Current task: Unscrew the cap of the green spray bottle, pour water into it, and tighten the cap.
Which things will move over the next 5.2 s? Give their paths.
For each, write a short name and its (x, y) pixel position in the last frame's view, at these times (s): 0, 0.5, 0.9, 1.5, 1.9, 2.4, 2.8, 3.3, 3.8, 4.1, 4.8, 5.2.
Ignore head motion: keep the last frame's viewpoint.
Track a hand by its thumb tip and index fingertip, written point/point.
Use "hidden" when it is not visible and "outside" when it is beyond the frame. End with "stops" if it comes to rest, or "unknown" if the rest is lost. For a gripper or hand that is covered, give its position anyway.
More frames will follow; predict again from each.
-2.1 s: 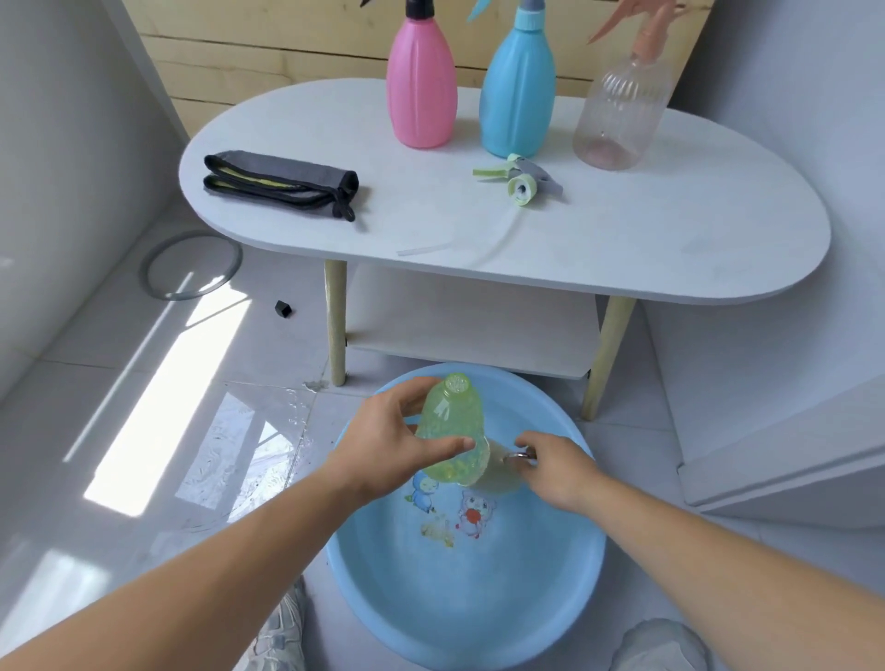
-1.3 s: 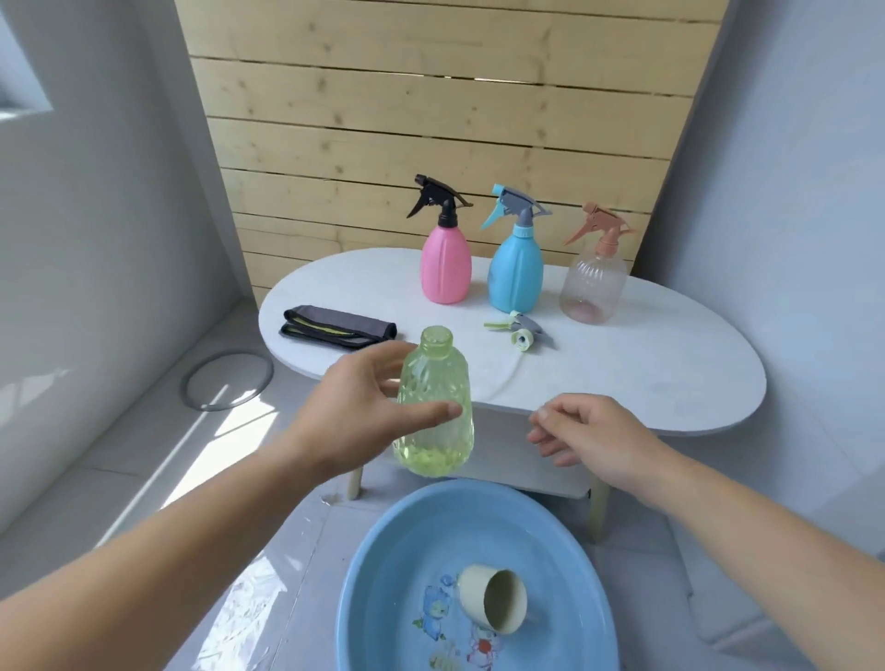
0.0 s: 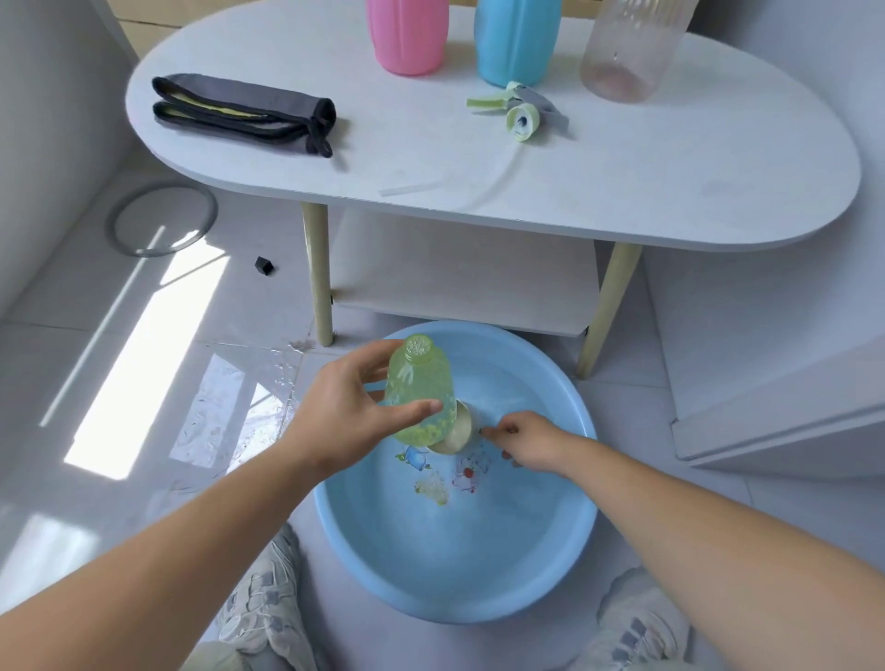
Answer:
translucent green bottle: (420, 390) (419, 397) (424, 393) (412, 288) (488, 74) (483, 20) (432, 32) (427, 45) (431, 53) (428, 45) stops
green and grey spray head: (521, 111) (521, 111) (521, 111) (521, 111) (521, 111) (521, 111) (511, 99) (512, 123) outside outside outside outside
cream mug with ring handle: (455, 427) (494, 415) (505, 388) (588, 343) (732, 98) (690, 45) stops
left hand: (439, 405)/(421, 356) (441, 411)/(420, 354) (452, 408)/(433, 348) (438, 296)/(414, 226) (533, 64)/outside (527, 6)/outside (472, 2)/outside (476, 4)/outside (482, 21)/outside (461, 23)/outside (458, 15)/outside (458, 26)/outside
right hand: (480, 428)/(502, 445) (509, 430)/(512, 434) (547, 441)/(564, 447) (666, 277)/(655, 314) (805, 111)/(783, 156) (829, 67)/(801, 112) (523, 79)/(527, 111) (513, 91)/(544, 103) outside unknown

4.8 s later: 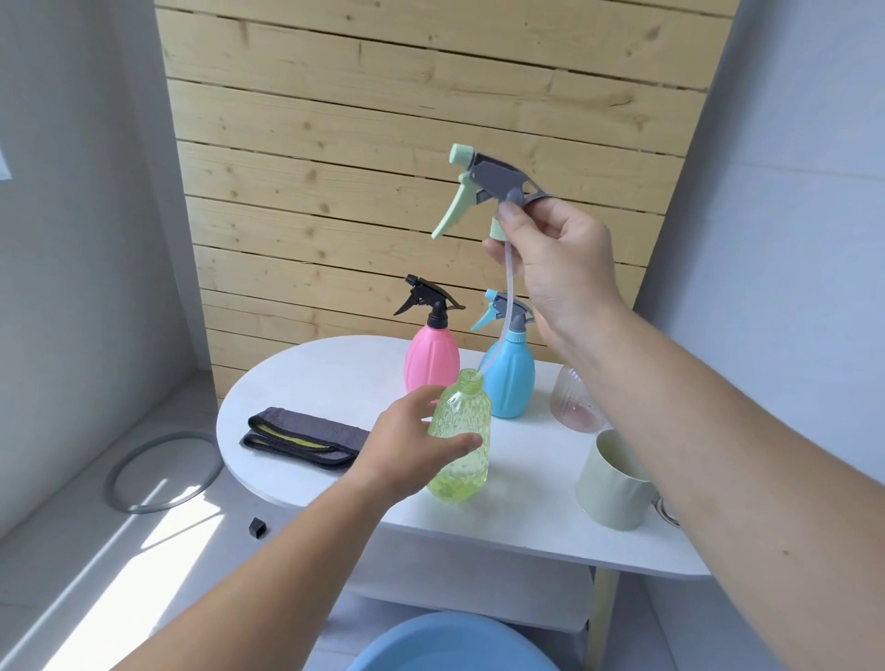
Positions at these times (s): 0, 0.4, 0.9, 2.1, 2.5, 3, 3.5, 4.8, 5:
green and grey spray head: (492, 184) (456, 297) (455, 338) (466, 324) (466, 318) (465, 335) (462, 341) (474, 339) (474, 340)
right hand: (504, 209)/(498, 218) (462, 321)/(464, 318) (464, 361)/(464, 355) (473, 349)/(469, 344) (477, 346)/(478, 337) (476, 363)/(475, 356) (464, 383)/(471, 366) (476, 374)/(481, 367) (477, 378)/(481, 368)

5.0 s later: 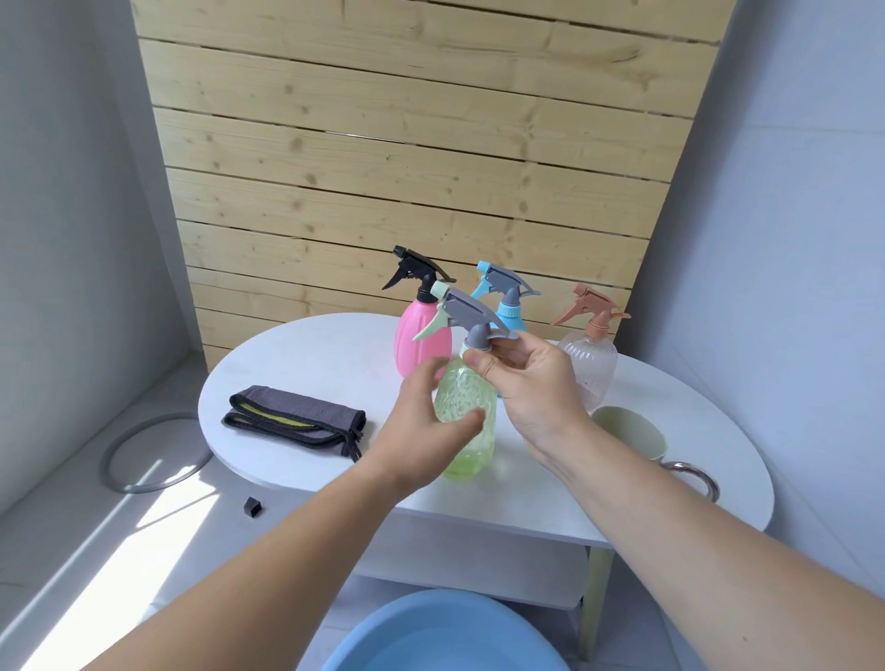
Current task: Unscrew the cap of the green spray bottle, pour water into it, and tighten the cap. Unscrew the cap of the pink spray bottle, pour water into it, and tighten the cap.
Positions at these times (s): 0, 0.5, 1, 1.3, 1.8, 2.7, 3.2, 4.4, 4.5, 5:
translucent green bottle: (466, 415) (471, 415) (472, 417) (472, 419) (470, 419) (470, 418) (469, 417) (332, 320) (336, 320) (341, 322)
green and grey spray head: (465, 314) (472, 314) (472, 317) (473, 320) (471, 320) (470, 317) (468, 316) (320, 236) (321, 239) (329, 242)
left hand: (480, 420)/(457, 369) (488, 420)/(472, 366) (498, 412)/(464, 371) (499, 417)/(460, 370) (487, 412)/(476, 359) (489, 410)/(473, 362) (495, 404)/(473, 362) (345, 315)/(326, 280) (348, 316)/(326, 282) (353, 318)/(332, 283)
right hand: (464, 352)/(468, 342) (471, 354)/(477, 341) (470, 357)/(479, 343) (470, 357)/(480, 342) (461, 356)/(479, 339) (462, 352)/(484, 334) (467, 354)/(475, 335) (371, 317)/(359, 327) (371, 318)/(352, 325) (367, 323)/(343, 338)

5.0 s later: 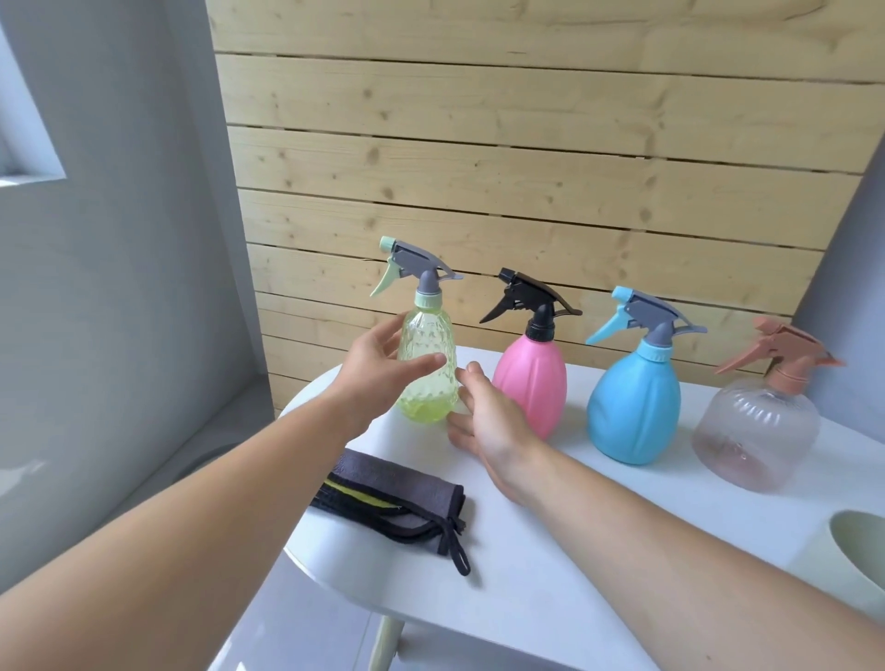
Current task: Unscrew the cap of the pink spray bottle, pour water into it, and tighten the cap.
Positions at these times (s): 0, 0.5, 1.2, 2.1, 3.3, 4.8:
translucent green bottle: (427, 362) (407, 354) stops
pink bottle: (531, 385) (531, 385) (553, 418) outside outside outside
black spray head: (531, 300) (531, 300) (564, 303) (775, 485) (768, 504) (606, 507)
left hand: (445, 360)/(416, 315) (526, 363)/(500, 333) (579, 421)/(552, 355) outside outside outside
right hand: (466, 368)/(436, 389) (582, 341)/(563, 360) (597, 345)/(578, 366) (875, 591)/(813, 599) (856, 605)/(826, 624) (631, 511)/(659, 552)

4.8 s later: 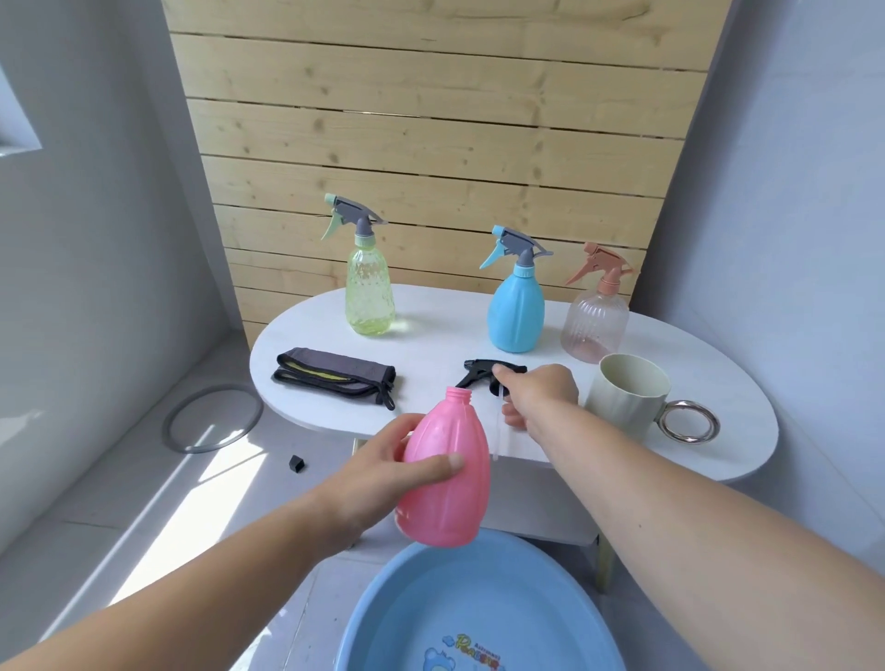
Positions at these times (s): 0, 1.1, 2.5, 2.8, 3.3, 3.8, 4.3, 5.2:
cream mug with ring handle: (626, 394) (626, 397) (511, 651) (516, 653) (516, 655) (507, 643) (537, 597) (539, 576)
pink bottle: (445, 470) (573, 492) (448, 668) outside outside (439, 670) (460, 643) (478, 637)
left hand: (462, 466)/(449, 427) (601, 497)/(571, 440) outside/(448, 625) outside/(447, 632) outside/(447, 640) outside/(440, 635) outside/(456, 590) outside/(479, 590)
right hand: (495, 367)/(512, 390) (695, 410)/(692, 430) (533, 652)/outside outside outside (547, 648)/outside (597, 601)/(606, 641) (602, 582)/(605, 612)

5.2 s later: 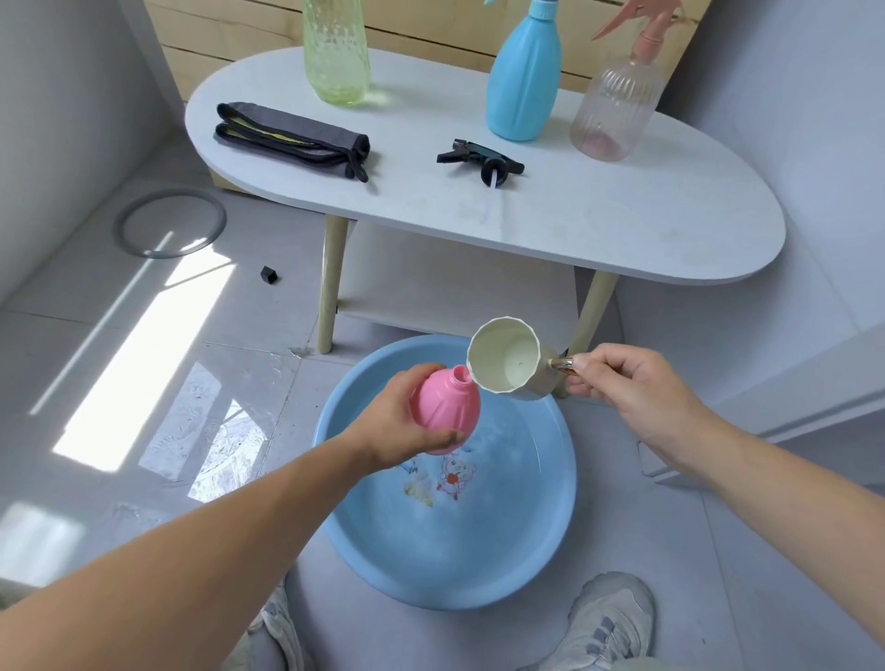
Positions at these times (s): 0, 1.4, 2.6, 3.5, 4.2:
cream mug with ring handle: (512, 358) (510, 346) (510, 338) (497, 327) (482, 380)
pink bottle: (447, 407) (444, 410) (445, 410) (443, 412) (427, 416)
left hand: (463, 436)/(452, 372) (460, 440)/(448, 377) (461, 438)/(451, 378) (460, 443)/(449, 379) (440, 444)/(434, 389)
right hand: (574, 361)/(572, 385) (568, 351)/(570, 375) (556, 363)/(567, 380) (544, 369)/(550, 379) (511, 384)/(517, 408)

